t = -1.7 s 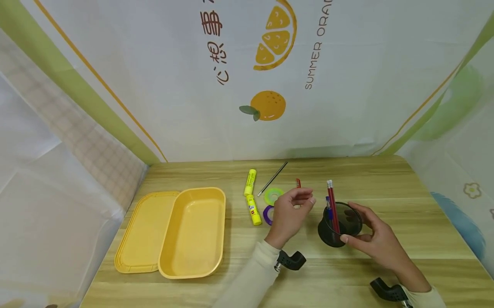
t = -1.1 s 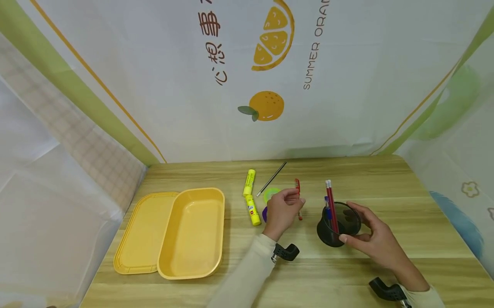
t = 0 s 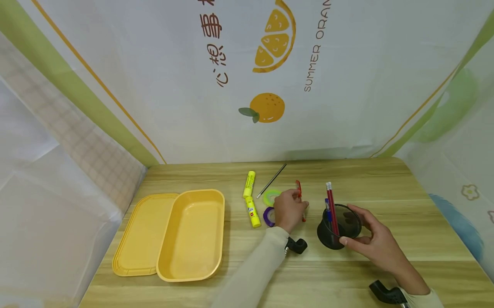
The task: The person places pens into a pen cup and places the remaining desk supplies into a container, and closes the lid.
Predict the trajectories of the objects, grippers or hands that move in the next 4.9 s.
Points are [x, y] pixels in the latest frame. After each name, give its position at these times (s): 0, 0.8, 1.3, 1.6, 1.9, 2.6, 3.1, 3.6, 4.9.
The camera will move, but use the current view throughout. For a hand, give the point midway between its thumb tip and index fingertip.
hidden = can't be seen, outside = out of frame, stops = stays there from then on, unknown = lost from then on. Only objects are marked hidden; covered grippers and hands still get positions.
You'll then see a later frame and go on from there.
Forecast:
red pen: [300, 200] [302, 202] [302, 201] [301, 200] [301, 199] [302, 197] [304, 197] [309, 197] [325, 209]
left hand: [302, 197] [301, 199] [300, 199] [300, 197] [299, 196] [300, 194] [302, 194] [308, 193] [324, 208]

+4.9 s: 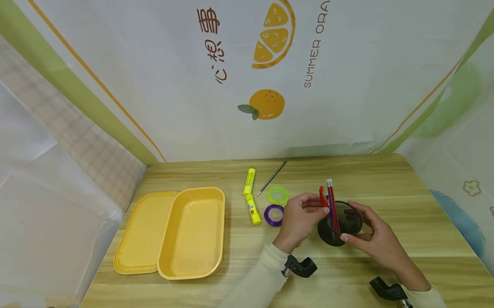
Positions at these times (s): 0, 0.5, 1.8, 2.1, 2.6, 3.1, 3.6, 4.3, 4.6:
left hand: [325, 205] [324, 207] [313, 198] [300, 190] [281, 183] [267, 180] [265, 181] [265, 186] [266, 186]

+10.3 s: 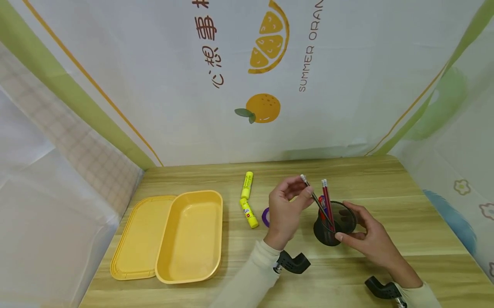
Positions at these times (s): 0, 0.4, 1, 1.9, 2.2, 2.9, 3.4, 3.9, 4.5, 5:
left hand: [308, 184] [314, 192] [314, 197] [300, 193] [296, 192] [277, 199] [249, 203] [214, 208] [165, 218] [153, 232]
right hand: [336, 217] [336, 217] [337, 217] [337, 217] [337, 217] [337, 214] [318, 217] [292, 219] [273, 216] [270, 217]

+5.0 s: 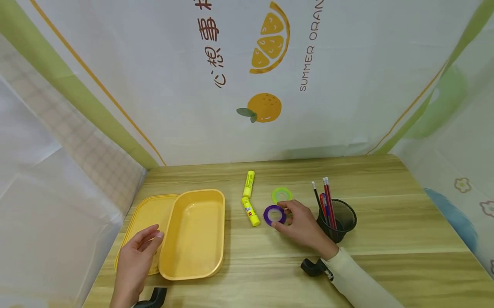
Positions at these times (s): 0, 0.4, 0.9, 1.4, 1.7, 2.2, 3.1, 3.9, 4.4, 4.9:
purple tape roll: [275, 216] [275, 216] [275, 214] [276, 214] [276, 213] [278, 211] [264, 207] [242, 204] [227, 206] [213, 208]
left hand: [156, 229] [163, 236] [163, 240] [162, 241] stops
right hand: [272, 216] [271, 217] [268, 217] [269, 216] [269, 215] [272, 213] [262, 209] [239, 206] [222, 207] [208, 209]

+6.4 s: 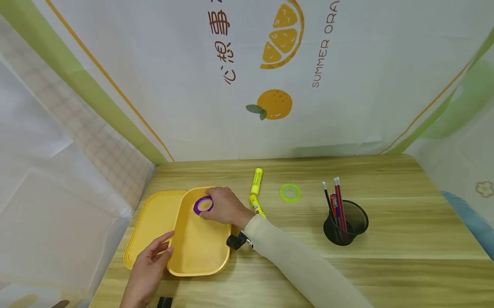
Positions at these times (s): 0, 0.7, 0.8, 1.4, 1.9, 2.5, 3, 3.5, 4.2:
purple tape roll: [204, 205] [207, 213] [209, 217] stops
right hand: [198, 205] [199, 211] [200, 209] [199, 208] [207, 201] [225, 196] [246, 192] [266, 190] [283, 190]

